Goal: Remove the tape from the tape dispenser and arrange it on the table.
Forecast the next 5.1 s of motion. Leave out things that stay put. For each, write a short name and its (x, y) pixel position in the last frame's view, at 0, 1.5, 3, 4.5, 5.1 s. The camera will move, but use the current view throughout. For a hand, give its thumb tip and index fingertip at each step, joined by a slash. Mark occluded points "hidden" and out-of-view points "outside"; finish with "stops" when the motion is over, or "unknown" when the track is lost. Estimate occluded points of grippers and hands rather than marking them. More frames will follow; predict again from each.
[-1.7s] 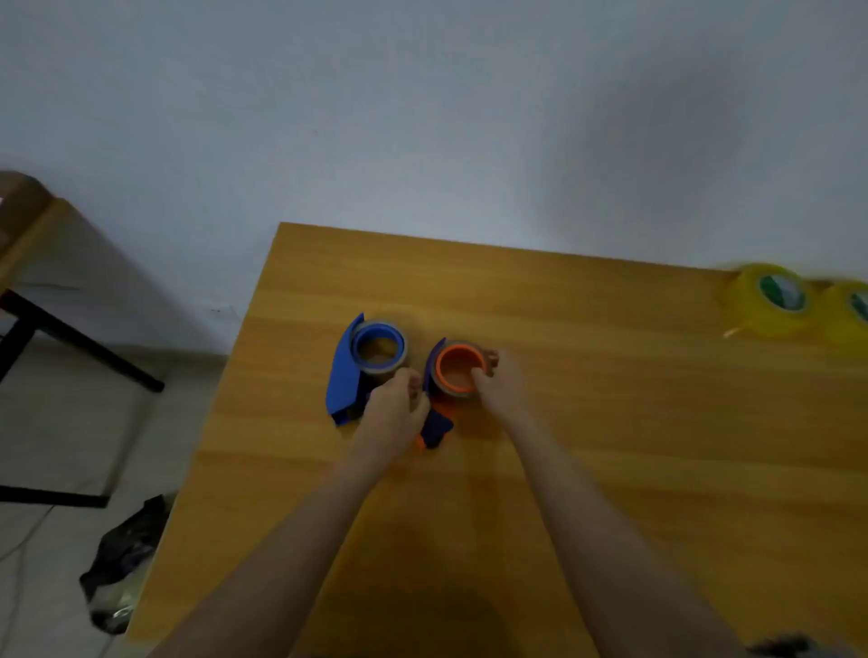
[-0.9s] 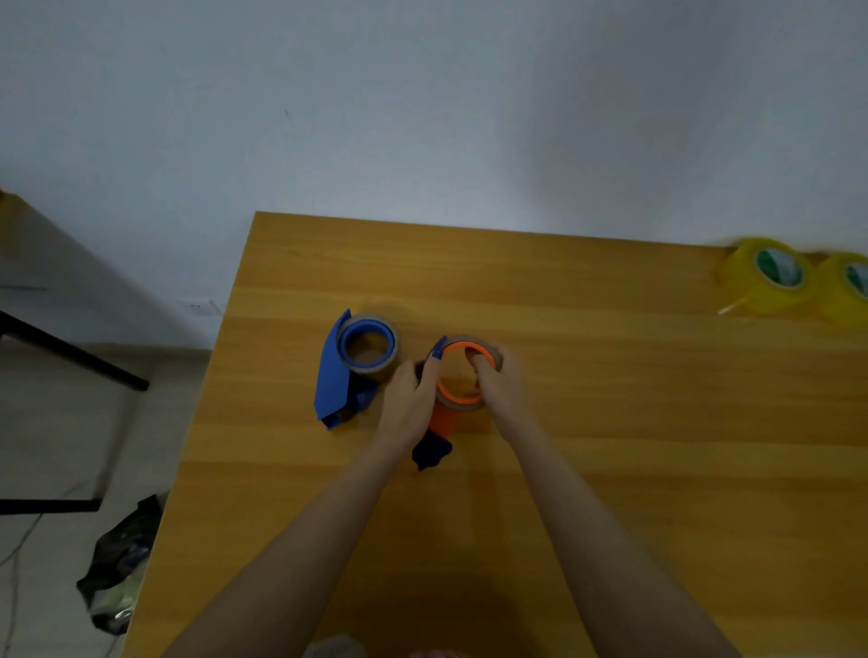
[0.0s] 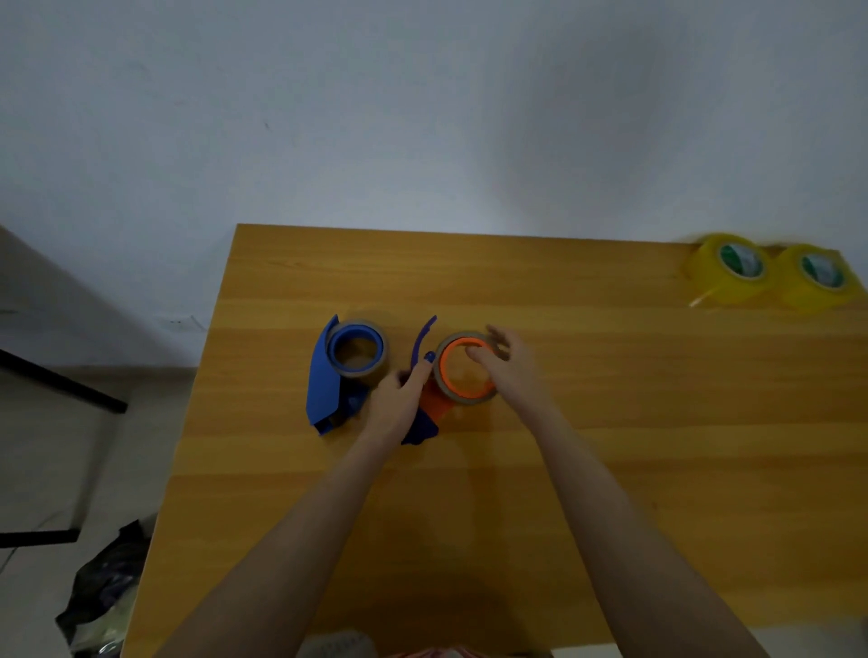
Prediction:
blue tape dispenser: (336, 376) (336, 376) (344, 377) (370, 363) (359, 374)
orange and navy tape dispenser: (434, 391) (435, 415) stops
brown tape roll: (467, 368) (449, 302) (431, 280) stops
brown tape roll: (357, 351) (357, 351) (359, 353) (401, 325) (402, 320)
left hand: (424, 355)/(424, 372) (412, 390)/(403, 408) (326, 351)/(327, 362) (357, 322)/(364, 340) (349, 331)/(349, 355)
right hand: (466, 341)/(482, 324) (429, 329)/(465, 272) (425, 323)/(415, 321) (414, 303)/(413, 330) (439, 296)/(430, 347)

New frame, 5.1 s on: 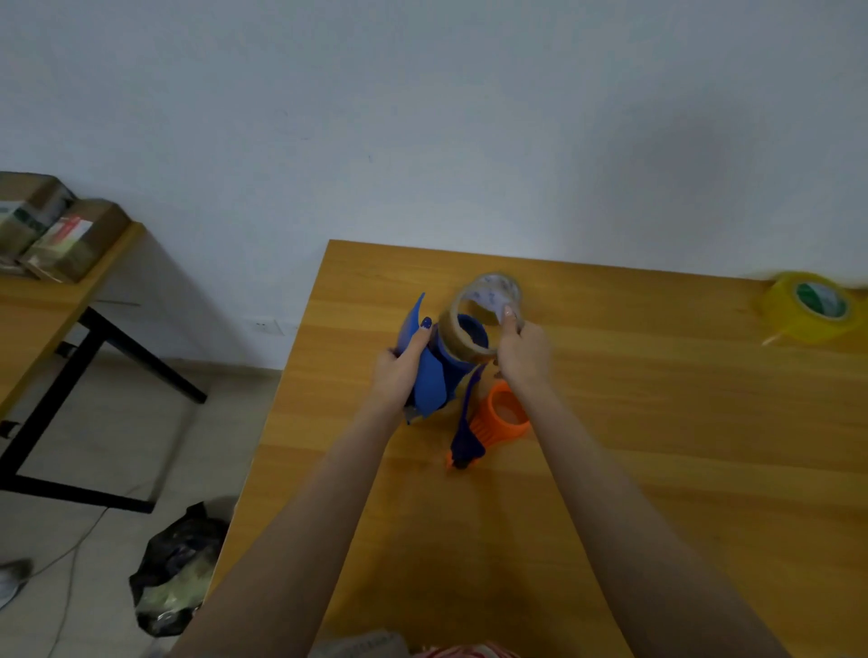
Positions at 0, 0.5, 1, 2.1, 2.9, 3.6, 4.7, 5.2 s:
blue tape dispenser: (434, 364) (415, 371) (411, 374) (408, 397) (415, 379) (401, 391) (401, 391) hidden
orange and navy tape dispenser: (486, 421) (486, 421) (486, 421) (478, 422) (469, 430) (497, 433) stops
brown tape roll: (473, 323) (518, 311) (551, 302) stops
left hand: (426, 327)/(422, 351) (397, 339)/(400, 363) (395, 342)/(396, 364) (387, 366)/(387, 384) (433, 394)/(428, 375) (534, 376)/(522, 349) (844, 416)/(805, 383) outside/(858, 367)

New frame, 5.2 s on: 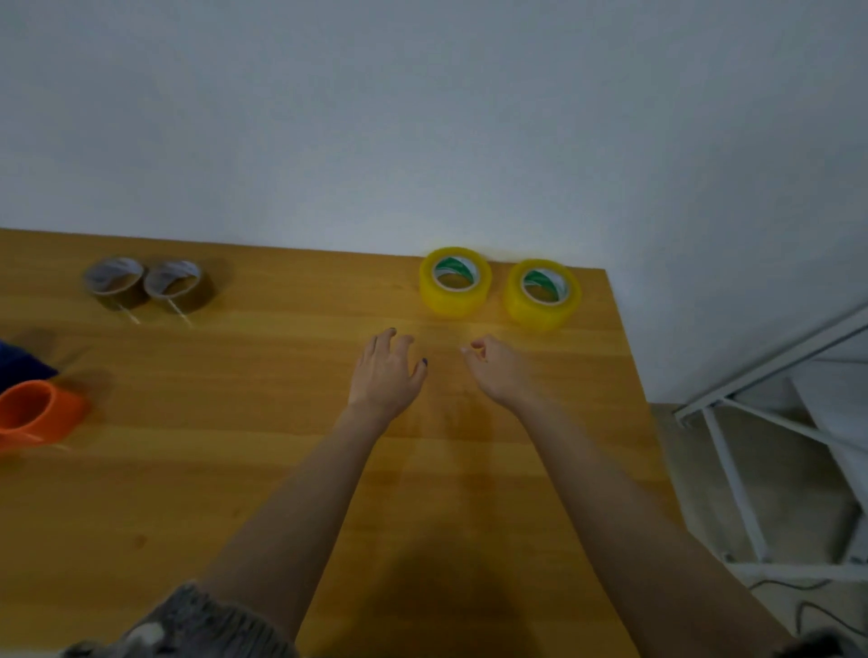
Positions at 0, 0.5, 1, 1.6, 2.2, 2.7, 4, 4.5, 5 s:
yellow tape roll: (454, 281) (455, 279) (456, 285) (441, 341) (438, 371) (437, 371) (409, 412) (309, 401) (125, 408)
yellow tape roll: (542, 293) (542, 293) (542, 293) (542, 293) (543, 291) (539, 303) (502, 380) (411, 370) (261, 375)
left hand: (423, 358)/(408, 333) (436, 299)/(416, 285) (440, 281)/(416, 278) (428, 342)/(401, 343) (422, 366)/(391, 353) (418, 369)/(394, 360) (388, 399)/(365, 410) (277, 392)/(253, 407) (87, 388)/(53, 393)
right hand: (462, 344)/(474, 341) (470, 284)/(486, 281) (467, 284)/(500, 274) (460, 339)/(480, 339) (518, 309)/(535, 297) (502, 315)/(524, 310) (517, 378)/(540, 367) (411, 370)/(437, 372) (245, 380)/(278, 379)

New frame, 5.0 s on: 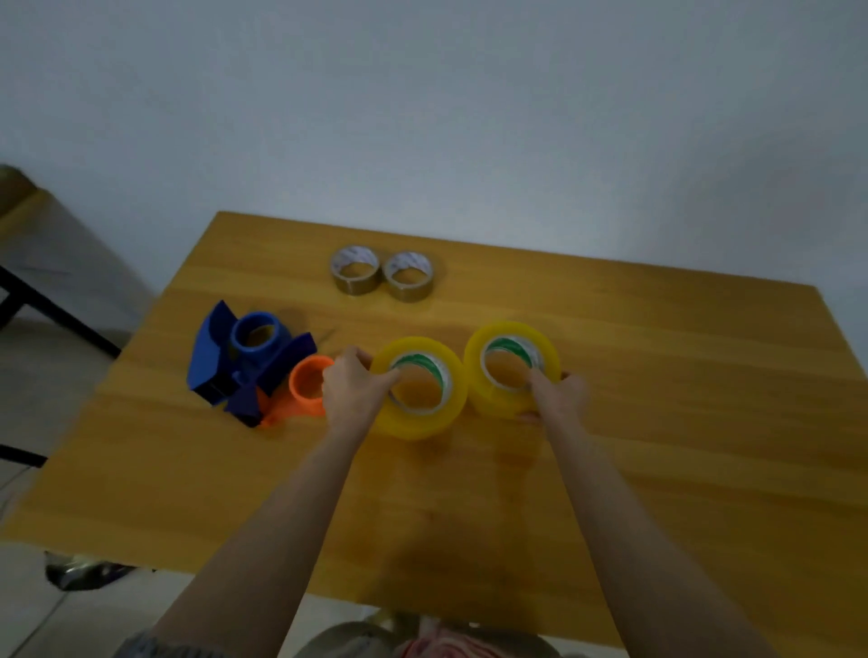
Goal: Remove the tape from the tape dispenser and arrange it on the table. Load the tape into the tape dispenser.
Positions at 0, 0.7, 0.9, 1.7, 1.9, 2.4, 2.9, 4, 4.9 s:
blue tape dispenser: (231, 353) (231, 353) (231, 353) (231, 353) (231, 353) (231, 353) (203, 354) (171, 307) (189, 312)
yellow tape roll: (418, 387) (258, 273) (231, 260) (206, 263) (205, 263) (192, 258) stops
yellow tape roll: (511, 366) (362, 273) (325, 250) (277, 269) (275, 267) (243, 256) stops
left hand: (399, 365)/(370, 367) (236, 256)/(214, 258) (205, 244)/(191, 255) (182, 256)/(166, 264) (185, 259)/(168, 265) (218, 308)/(204, 304) (196, 320)/(174, 332) (156, 278)/(200, 295) (169, 282)/(215, 301)
right hand: (527, 370)/(545, 371) (370, 285)/(396, 286) (334, 265)/(354, 266) (293, 274)/(322, 274) (295, 270)/(309, 276) (268, 290)/(281, 286) (222, 316)/(237, 290) (161, 244)/(184, 253) (190, 253)/(201, 261)

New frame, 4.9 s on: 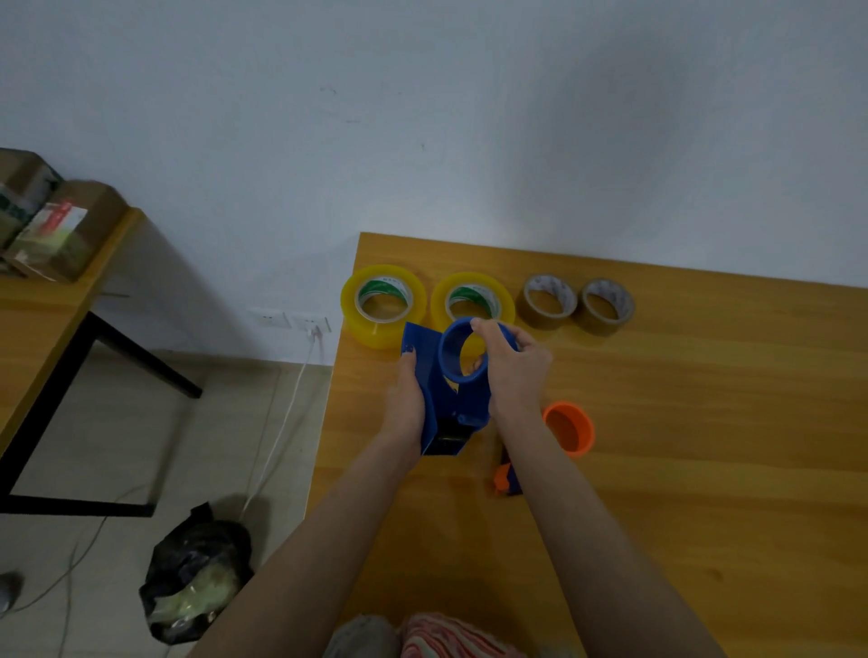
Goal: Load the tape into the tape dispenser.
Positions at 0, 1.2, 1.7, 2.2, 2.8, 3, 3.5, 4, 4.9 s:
blue tape dispenser: (452, 384) (455, 379) (447, 358) (427, 392) (420, 395) (415, 398) (416, 396) (430, 395) (408, 459)
yellow tape roll: (472, 307) (472, 307) (472, 307) (472, 307) (472, 307) (471, 310) (474, 305) (509, 274) (438, 394)
left hand: (414, 348)/(447, 361) (410, 327)/(451, 343) (373, 336)/(391, 337) (381, 340)/(383, 334) (403, 351)/(407, 342) (399, 359)/(407, 347) (414, 360)/(408, 347) (445, 322)/(447, 340) (415, 379)/(427, 384)
right hand: (471, 322)/(477, 330) (487, 310)/(493, 346) (494, 291)/(497, 314) (425, 346)/(444, 325) (460, 306)/(457, 311) (492, 313)/(532, 305) (490, 307)/(511, 318) (525, 295)/(522, 290) (462, 400)/(451, 375)

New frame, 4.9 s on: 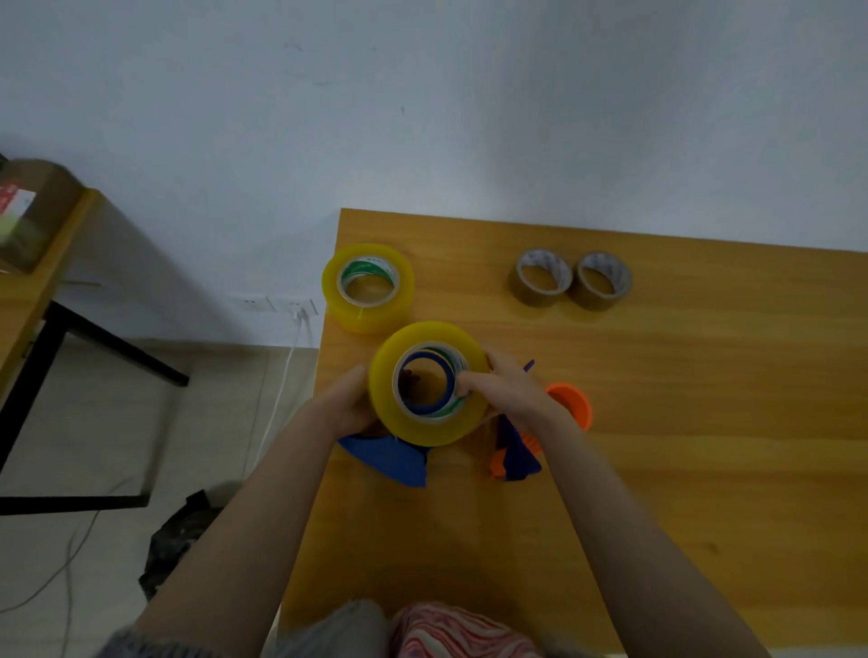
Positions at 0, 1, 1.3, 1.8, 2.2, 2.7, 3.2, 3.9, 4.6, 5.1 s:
blue tape dispenser: (400, 448) (402, 450) (396, 449) (382, 457) (384, 470) (387, 456) (395, 443) (398, 441) (392, 458) (402, 432)
yellow tape roll: (429, 383) (431, 384) (428, 382) (421, 401) (425, 412) (431, 397) (433, 359) (428, 344) (420, 376) (403, 353)
left hand: (404, 366)/(416, 371) (385, 340)/(422, 360) (380, 340)/(416, 361) (372, 347)/(407, 368) (374, 355)/(412, 377) (352, 356)/(409, 368) (384, 360)/(412, 376) (368, 355)/(405, 374) (394, 380)/(412, 385) (381, 359)/(395, 355)
right hand: (454, 389)/(441, 363) (451, 393)/(454, 359) (444, 395)/(459, 363) (430, 384)/(461, 363) (421, 358)/(455, 344) (430, 350)/(442, 357) (449, 312)/(450, 324) (398, 387)/(406, 326) (402, 427)/(393, 391) (437, 332)/(472, 332)

